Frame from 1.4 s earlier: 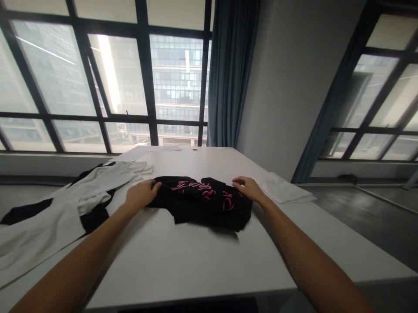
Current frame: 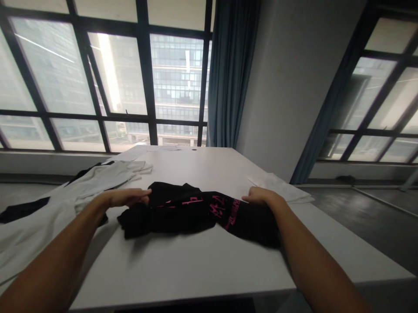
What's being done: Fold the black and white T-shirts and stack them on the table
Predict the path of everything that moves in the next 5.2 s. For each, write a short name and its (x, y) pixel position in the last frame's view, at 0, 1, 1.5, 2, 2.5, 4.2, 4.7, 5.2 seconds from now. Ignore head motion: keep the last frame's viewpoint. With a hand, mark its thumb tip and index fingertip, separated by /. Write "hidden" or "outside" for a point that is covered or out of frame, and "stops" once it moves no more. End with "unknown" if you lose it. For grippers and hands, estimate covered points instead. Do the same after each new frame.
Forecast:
black T-shirt with pink lettering: (199, 211) (195, 218) (193, 210) (196, 198) (199, 197) (197, 185) (193, 189) (191, 187)
right hand: (239, 196)/(249, 200) (231, 189)/(228, 186) (211, 193)/(204, 192) (211, 158)/(213, 156) (216, 185)/(224, 181) (243, 183)/(236, 180) (248, 209)/(246, 205) (266, 177)/(263, 188)

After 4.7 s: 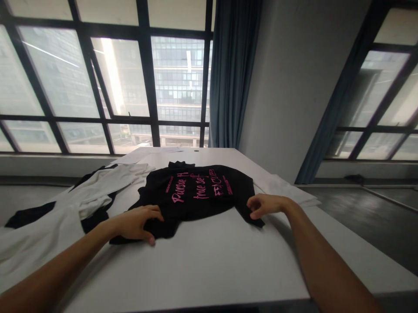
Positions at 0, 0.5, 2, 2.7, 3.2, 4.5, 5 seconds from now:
black T-shirt with pink lettering: (195, 194) (193, 192) (197, 210) (198, 205) (195, 202) (188, 204) (191, 200)
right hand: (251, 215)/(249, 210) (268, 182)/(266, 193) (231, 177)/(230, 175) (222, 173)/(226, 170) (224, 174)/(228, 172) (266, 223)/(258, 216) (256, 207)/(259, 210)

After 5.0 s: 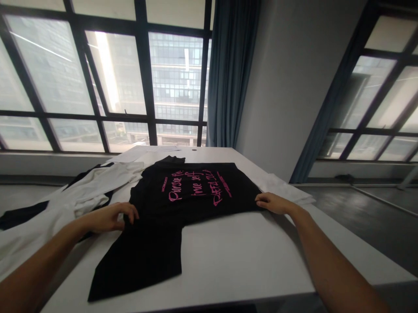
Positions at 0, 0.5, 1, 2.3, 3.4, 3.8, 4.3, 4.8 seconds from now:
black T-shirt with pink lettering: (191, 198) (197, 187) (195, 188) (200, 195) (193, 196) (197, 196) (194, 194) (193, 207)
left hand: (127, 227)/(131, 226) (143, 185)/(141, 190) (141, 188)/(138, 182) (149, 207)/(156, 201) unknown
right hand: (256, 205)/(258, 208) (249, 180)/(253, 181) (257, 198)/(265, 199) (268, 197)/(263, 188) (244, 197)/(242, 193) (241, 196)/(241, 190) (252, 219)/(245, 211) (257, 219)/(253, 217)

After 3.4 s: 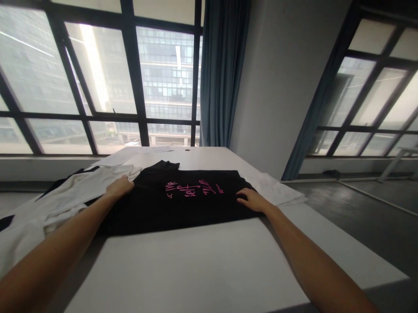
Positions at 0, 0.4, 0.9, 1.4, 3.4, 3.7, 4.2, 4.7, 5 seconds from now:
black T-shirt with pink lettering: (185, 199) (188, 200) (184, 199) (183, 214) (180, 218) (180, 225) stops
right hand: (238, 199)/(235, 194) (235, 197)/(234, 191) (246, 222)/(239, 214) (251, 224)/(247, 221) (239, 179)/(236, 176) (248, 193)/(243, 189) stops

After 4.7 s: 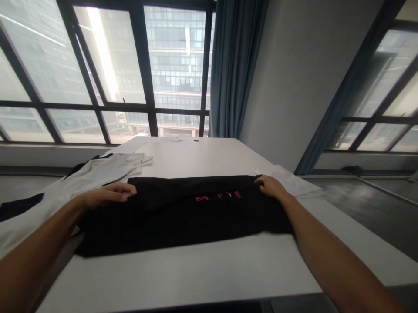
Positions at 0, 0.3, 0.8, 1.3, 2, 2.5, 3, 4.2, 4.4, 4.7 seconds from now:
black T-shirt with pink lettering: (189, 213) (190, 213) (190, 214) (189, 212) (189, 212) (191, 213) (192, 213) (222, 174) (222, 173) (217, 180)
left hand: (128, 194)/(131, 197) (154, 195)/(154, 195) (162, 208)/(161, 212) (142, 189)/(139, 183) (144, 190)/(142, 182) (142, 214)/(143, 199) (140, 226)/(142, 208) (212, 196)/(215, 186) (224, 195)/(227, 193) (195, 185)/(200, 187)
right hand: (261, 186)/(254, 184) (261, 187)/(254, 184) (261, 187)/(254, 184) (258, 184)/(255, 184) (255, 182)/(255, 182) (248, 190)/(247, 184) (161, 183)/(163, 179) (237, 171)/(237, 170) (246, 180)/(245, 174) (243, 194)/(239, 177)

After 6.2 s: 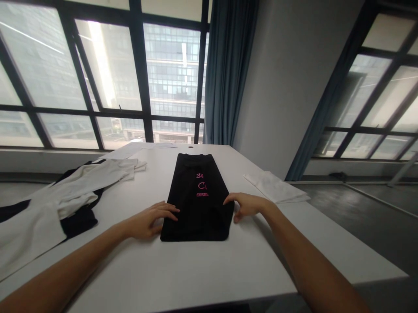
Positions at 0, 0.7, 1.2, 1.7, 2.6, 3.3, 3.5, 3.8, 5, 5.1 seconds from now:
black T-shirt with pink lettering: (198, 197) (201, 212) (196, 195) (198, 188) (197, 189) (196, 196) (196, 204) (196, 205) (190, 204) (190, 204)
left hand: (163, 226)/(176, 221) (171, 233)/(170, 240) (169, 201)/(167, 190) (170, 178)/(170, 168) (171, 206)/(171, 203) (171, 225)/(172, 219) (171, 236)/(175, 227) (168, 234)/(172, 221) (179, 220)/(184, 204) (182, 228)/(187, 209)
right hand: (236, 221)/(223, 207) (246, 228)/(240, 225) (221, 195)/(221, 187) (226, 181)/(225, 174) (224, 191)/(220, 182) (229, 212)/(225, 200) (234, 215)/(229, 205) (227, 208)/(223, 195) (207, 203)/(205, 191) (204, 209)/(202, 196)

